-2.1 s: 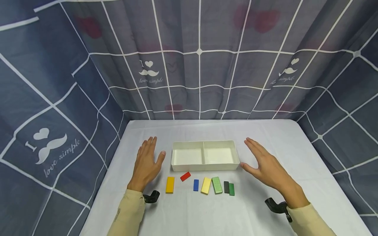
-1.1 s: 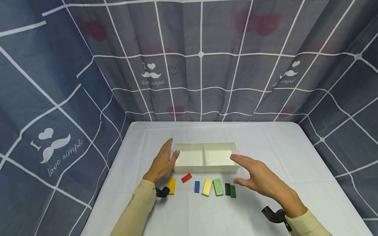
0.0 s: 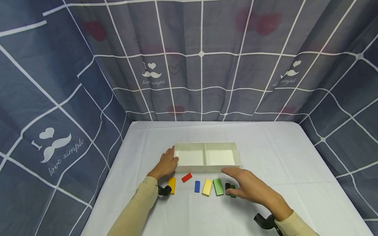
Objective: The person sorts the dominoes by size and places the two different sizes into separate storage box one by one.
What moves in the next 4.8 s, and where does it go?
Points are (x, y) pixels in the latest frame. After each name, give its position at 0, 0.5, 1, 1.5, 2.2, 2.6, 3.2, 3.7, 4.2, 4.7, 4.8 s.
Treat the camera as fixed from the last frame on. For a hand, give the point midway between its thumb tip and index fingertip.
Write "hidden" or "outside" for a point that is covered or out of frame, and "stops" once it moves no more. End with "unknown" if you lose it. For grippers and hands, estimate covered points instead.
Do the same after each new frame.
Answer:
large light green domino: (219, 187) (219, 187) (219, 187) (218, 187) (219, 185) (222, 178) (221, 162) (216, 154) (212, 155) stops
right hand: (224, 183) (221, 187) (217, 189) (217, 190) (218, 188) (221, 181) (221, 166) (215, 157) (211, 157) stops

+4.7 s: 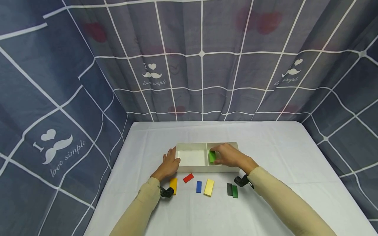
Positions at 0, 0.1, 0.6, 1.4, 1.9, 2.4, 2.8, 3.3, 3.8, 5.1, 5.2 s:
right hand: (211, 158) (210, 159) (209, 160) (208, 160) (211, 156) (215, 157) (218, 161) (220, 167) (219, 175) (214, 193) (213, 193)

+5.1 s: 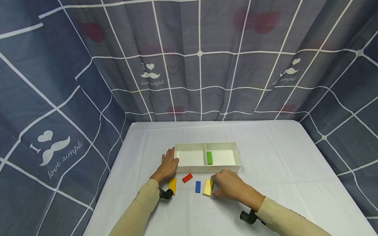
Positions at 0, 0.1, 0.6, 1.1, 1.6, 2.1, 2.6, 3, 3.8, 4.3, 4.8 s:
large yellow domino: (208, 187) (208, 187) (208, 187) (208, 187) (209, 185) (212, 182) (214, 178) (219, 164) (219, 153) (218, 154) (217, 156)
right hand: (213, 193) (212, 193) (211, 195) (210, 196) (211, 193) (216, 189) (216, 183) (221, 168) (221, 158) (218, 158) (218, 160)

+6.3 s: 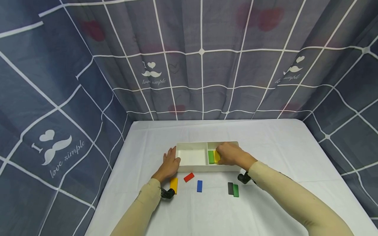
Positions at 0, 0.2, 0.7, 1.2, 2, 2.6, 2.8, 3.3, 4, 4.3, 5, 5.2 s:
right hand: (218, 161) (218, 161) (218, 158) (216, 159) (207, 170) (199, 179) (196, 180) (188, 187) (179, 190) (177, 191) stops

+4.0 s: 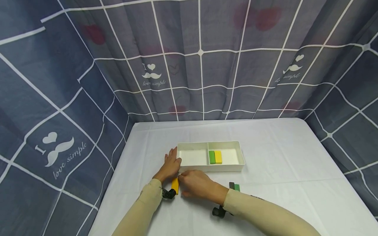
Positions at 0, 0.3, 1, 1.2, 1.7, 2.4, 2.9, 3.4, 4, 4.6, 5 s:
large orange domino: (175, 186) (175, 186) (174, 186) (176, 186) (181, 187) (191, 184) (204, 171) (218, 158) (225, 153) stops
right hand: (180, 190) (178, 191) (177, 191) (178, 192) (184, 193) (194, 189) (206, 175) (219, 162) (226, 157) (229, 161) (229, 161)

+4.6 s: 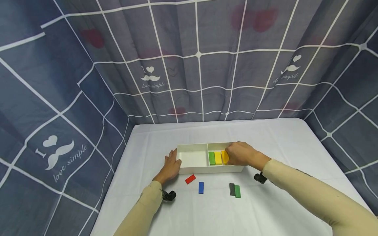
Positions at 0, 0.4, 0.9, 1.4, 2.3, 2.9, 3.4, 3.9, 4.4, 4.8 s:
left hand: (177, 155) (177, 155) (176, 154) (177, 154) (177, 152) (179, 146) (192, 149) (210, 160) (222, 175) (229, 185)
right hand: (229, 162) (229, 162) (228, 162) (224, 150) (232, 138) (233, 141) stops

